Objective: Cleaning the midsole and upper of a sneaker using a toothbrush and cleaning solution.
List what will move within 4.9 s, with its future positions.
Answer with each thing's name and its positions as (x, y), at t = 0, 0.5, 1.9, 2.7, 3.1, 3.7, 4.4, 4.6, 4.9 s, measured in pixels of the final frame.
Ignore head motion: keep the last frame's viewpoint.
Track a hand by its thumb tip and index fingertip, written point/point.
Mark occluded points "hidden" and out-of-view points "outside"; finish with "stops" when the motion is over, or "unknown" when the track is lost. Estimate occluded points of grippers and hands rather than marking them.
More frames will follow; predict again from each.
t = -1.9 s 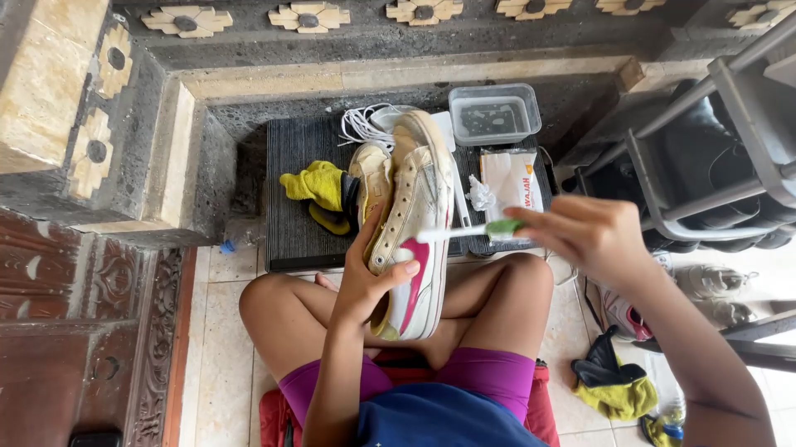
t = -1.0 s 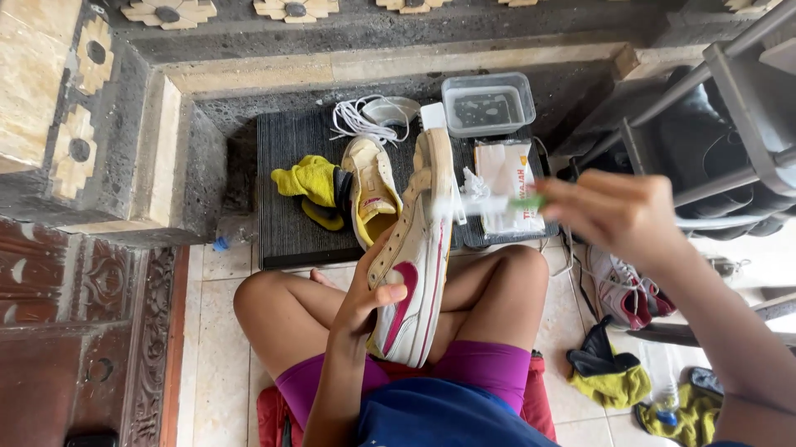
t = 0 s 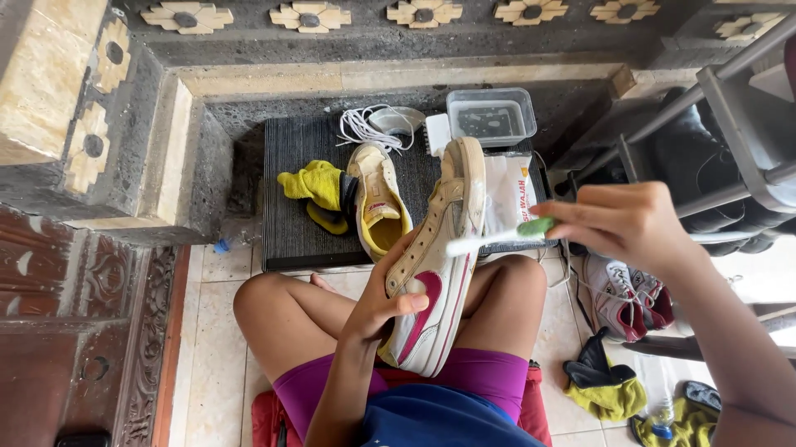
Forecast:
white sneaker with pink swoosh: (438, 257) (436, 258) (428, 249) (433, 256) (423, 255) (430, 262) (422, 260) (421, 258) (425, 265)
green and white toothbrush: (524, 231) (529, 222) (539, 185) (540, 164) (515, 228) (514, 208) (507, 234) (523, 207) (522, 214)
left hand: (423, 300)/(423, 228) (421, 301)/(424, 230) (417, 286)/(414, 220) (419, 301)/(418, 227) (409, 299)/(415, 229) (413, 302)/(414, 232) (401, 298)/(408, 232) (404, 297)/(413, 229) (405, 298)/(440, 251)
right hand: (552, 239)/(537, 213) (560, 234)/(546, 203) (564, 197)/(559, 175) (569, 175)/(562, 158) (547, 234)/(537, 207) (543, 217)/(537, 192) (530, 230)/(524, 213) (549, 218)/(540, 190) (553, 223)/(546, 201)

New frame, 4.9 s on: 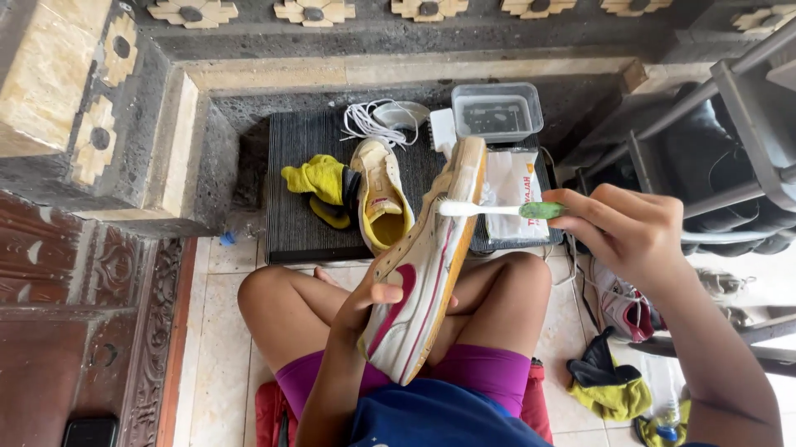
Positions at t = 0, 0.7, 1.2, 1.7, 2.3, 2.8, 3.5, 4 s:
green and white toothbrush: (525, 211) (532, 189) (524, 195) (523, 253) (546, 216) (540, 238) (552, 228) (544, 233)
left hand: (404, 293)/(442, 247) (396, 293)/(447, 270) (400, 299)/(425, 239) (407, 309)/(419, 232) (409, 304)/(420, 238) (414, 303)/(423, 235) stops
right hand: (556, 220)/(550, 198) (556, 210)/(546, 186) (553, 215)/(554, 176) (570, 259)/(554, 227) (577, 232)/(574, 201) (572, 247)/(561, 214) (583, 242)/(574, 205) (579, 247)/(563, 213)

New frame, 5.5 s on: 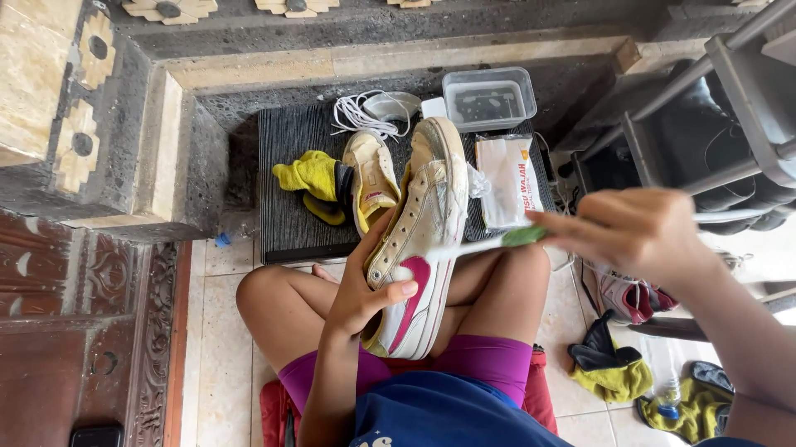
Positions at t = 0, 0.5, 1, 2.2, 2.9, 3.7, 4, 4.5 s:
white sneaker with pink swoosh: (418, 240) (414, 248) (418, 246) (421, 249) (416, 253) (427, 264) (425, 266) (420, 262)
green and white toothbrush: (509, 240) (523, 227) (527, 187) (514, 202) (514, 207) (516, 171) (512, 163) (503, 182)
left hand: (412, 283)/(400, 208) (399, 293)/(402, 217) (403, 288)/(406, 217) (403, 288)/(409, 223) (397, 294)/(401, 224) (408, 305)/(422, 234) (407, 305)/(419, 234) (402, 298)/(411, 232)
right hand: (550, 235)/(533, 215) (563, 232)/(558, 203) (552, 198)/(552, 161) (548, 218)/(534, 196) (553, 218)/(539, 192) (519, 174)/(512, 155) (508, 178)/(509, 146) (505, 197)/(502, 165)

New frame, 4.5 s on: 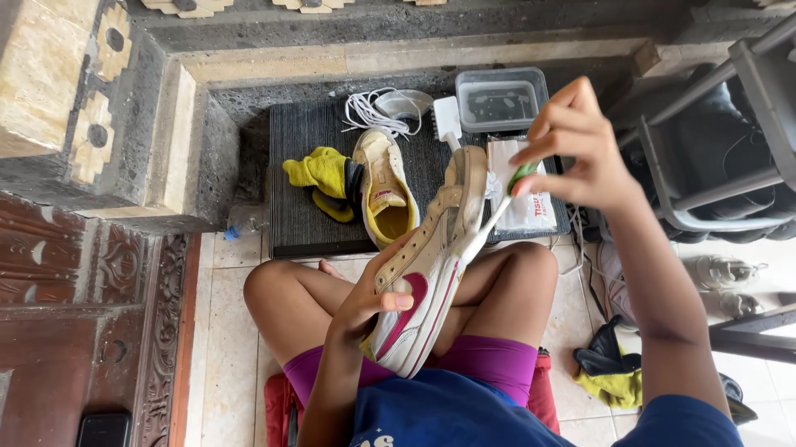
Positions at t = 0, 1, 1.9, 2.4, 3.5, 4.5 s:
green and white toothbrush: (516, 184) (512, 188) (531, 158) (552, 168) (521, 193) (520, 208)
left hand: (409, 298)/(420, 231) (406, 303)/(417, 231) (412, 302)/(434, 239) (406, 306)/(447, 249) (400, 306)/(439, 251) (405, 300)/(420, 231)
right hand: (518, 200)/(515, 166) (505, 201)/(516, 174) (529, 169)/(533, 138) (561, 178)/(556, 147) (523, 204)/(527, 169) (518, 226)/(524, 189)

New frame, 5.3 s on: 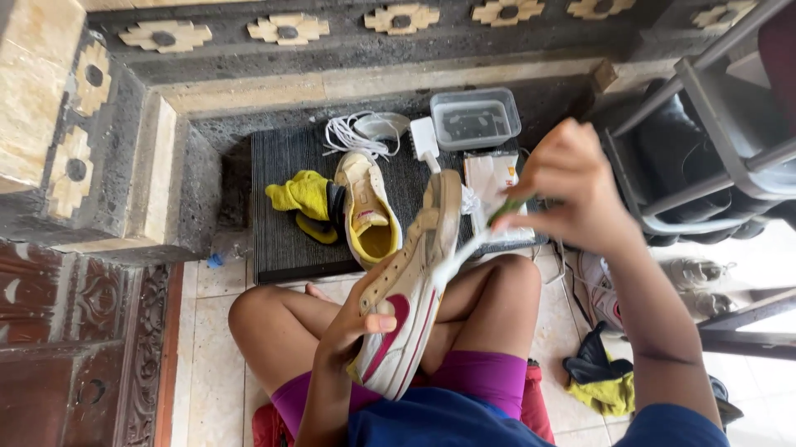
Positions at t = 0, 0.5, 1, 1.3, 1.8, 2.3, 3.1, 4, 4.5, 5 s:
white sneaker with pink swoosh: (409, 284) (412, 281) (408, 277) (404, 274) (401, 255) (393, 245) (378, 239) (372, 236) (374, 236) (392, 238)
green and white toothbrush: (499, 217) (510, 196) (508, 173) (488, 194) (475, 216) (480, 211) (484, 211) (448, 233) (461, 234) (488, 239)
left hand: (393, 320)/(402, 251) (391, 320)/(399, 249) (392, 313)/(398, 243) (396, 305)/(393, 239) (410, 300)/(374, 226) (408, 283)/(357, 218) (396, 285)/(343, 214) (393, 282)/(325, 213) (399, 285)/(345, 233) (415, 298)/(371, 248)
right hand: (497, 236)/(504, 209) (498, 202)/(520, 185) (509, 185)/(518, 155) (479, 205)/(503, 175) (469, 215)/(494, 200) (476, 214)/(508, 195) (484, 215)/(509, 205) (447, 234)/(472, 222) (458, 234)/(485, 222) (492, 243)/(520, 227)

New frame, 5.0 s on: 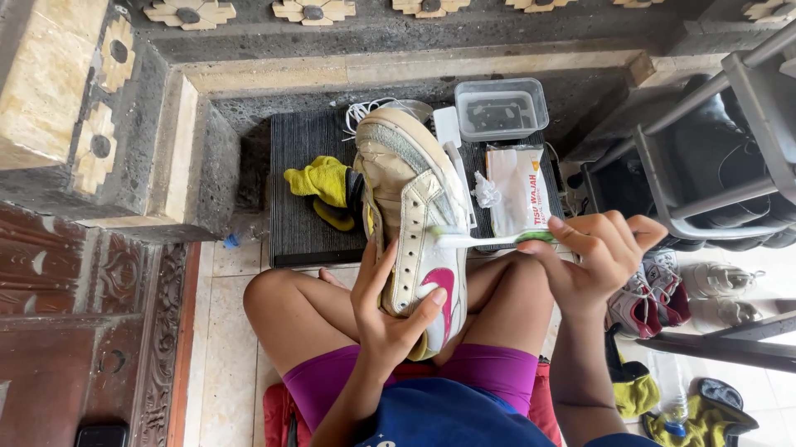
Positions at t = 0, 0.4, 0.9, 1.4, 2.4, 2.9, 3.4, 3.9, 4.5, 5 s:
white sneaker with pink swoosh: (419, 231) (404, 228) (418, 238) (441, 246) (441, 253) (441, 268) (451, 263) (449, 252) (445, 243) (444, 238)
green and white toothbrush: (520, 238) (521, 250) (542, 247) (534, 252) (545, 243) (546, 236) (548, 248) (537, 260) (524, 266) (529, 257)
left hand: (439, 293)/(397, 240) (429, 289)/(382, 242) (438, 300)/(400, 246) (439, 315)/(409, 238) (430, 314)/(419, 242) (427, 330)/(422, 252) (438, 326)/(431, 250) (443, 314)/(421, 243) (443, 312)/(419, 246) (445, 302)/(420, 240)
right hand: (524, 244)/(555, 228) (520, 258)/(552, 243) (546, 254)/(574, 240) (526, 256)/(556, 234) (557, 252)/(557, 230) (552, 243)/(569, 221) (556, 254)/(572, 229) (550, 268)/(565, 244) (533, 270)/(557, 246) (540, 258)/(563, 240)

